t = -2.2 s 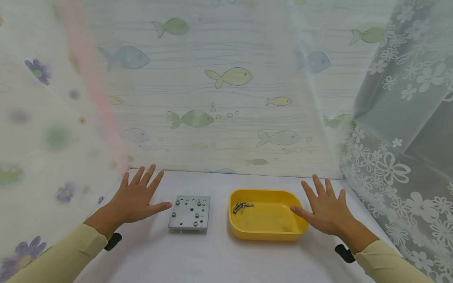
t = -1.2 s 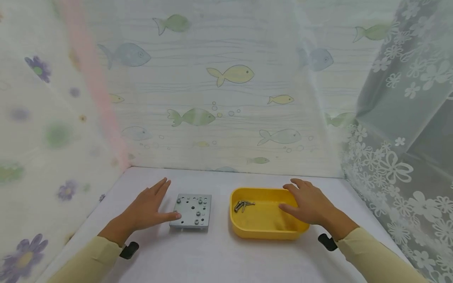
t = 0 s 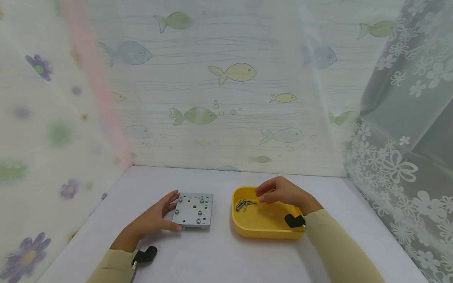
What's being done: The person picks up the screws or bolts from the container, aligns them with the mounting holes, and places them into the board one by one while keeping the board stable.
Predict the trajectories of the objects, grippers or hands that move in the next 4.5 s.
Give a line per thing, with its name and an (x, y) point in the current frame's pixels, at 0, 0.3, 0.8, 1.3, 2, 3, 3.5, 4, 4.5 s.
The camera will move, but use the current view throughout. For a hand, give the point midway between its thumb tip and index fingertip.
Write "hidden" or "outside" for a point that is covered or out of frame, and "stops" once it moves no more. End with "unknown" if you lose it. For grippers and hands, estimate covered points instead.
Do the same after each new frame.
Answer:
silver socket-head bolt: hidden hidden hidden hidden hidden (247, 208) (247, 196) (244, 189) (239, 191)
right hand: (256, 195) (248, 200) (243, 206) (241, 208) (243, 214) (248, 209) (247, 197) (243, 191) (236, 193)

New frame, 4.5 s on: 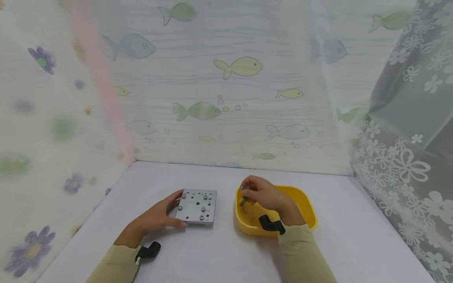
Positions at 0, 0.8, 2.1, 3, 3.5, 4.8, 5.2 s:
silver socket-head bolt: (243, 189) (231, 196) (210, 209) (209, 212) stops
right hand: (240, 191) (230, 195) (210, 207) (207, 209) (207, 209) (209, 203) (217, 194)

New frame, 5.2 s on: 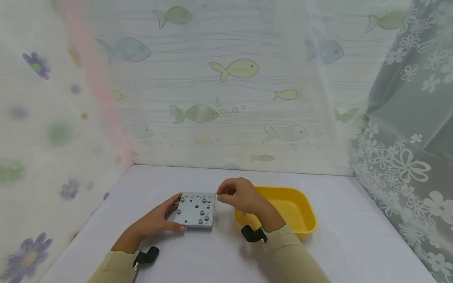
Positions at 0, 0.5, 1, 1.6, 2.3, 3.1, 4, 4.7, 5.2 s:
right hand: (216, 197) (231, 193) (241, 196) (246, 204) (242, 207) (241, 213) (241, 214) (244, 207) (243, 208)

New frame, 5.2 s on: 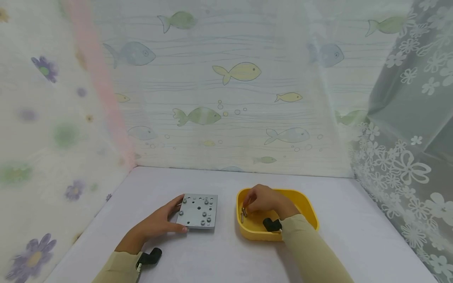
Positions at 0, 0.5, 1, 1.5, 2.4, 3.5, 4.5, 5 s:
silver socket-head bolt: hidden hidden hidden (248, 214) (248, 208) (238, 199) (217, 200) (213, 201)
right hand: (245, 209) (241, 212) (247, 213) (249, 213) (247, 203) (239, 197) (219, 199) (213, 200)

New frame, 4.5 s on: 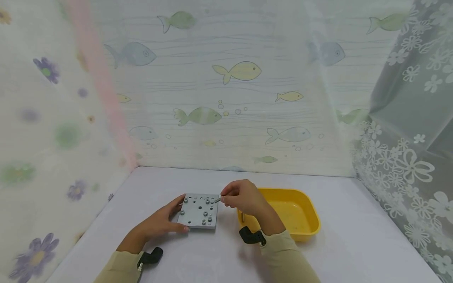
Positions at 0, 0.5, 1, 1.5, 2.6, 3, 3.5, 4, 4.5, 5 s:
silver socket-head bolt: (218, 200) (213, 201) (213, 203) (212, 206) stops
right hand: (220, 199) (214, 200) (213, 199) (212, 202) (209, 205) (209, 206) (209, 208) (210, 207) (209, 204) (213, 196)

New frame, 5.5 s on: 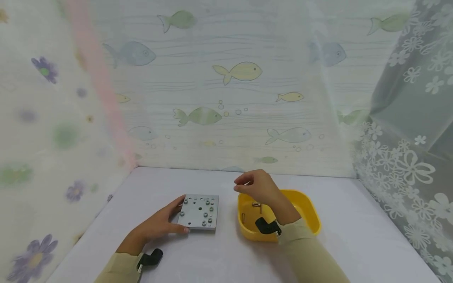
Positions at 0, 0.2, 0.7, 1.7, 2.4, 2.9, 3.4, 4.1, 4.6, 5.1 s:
right hand: (233, 187) (239, 186) (253, 194) (255, 208) (255, 209) (250, 209) (247, 210) (254, 213) (258, 212) (259, 212)

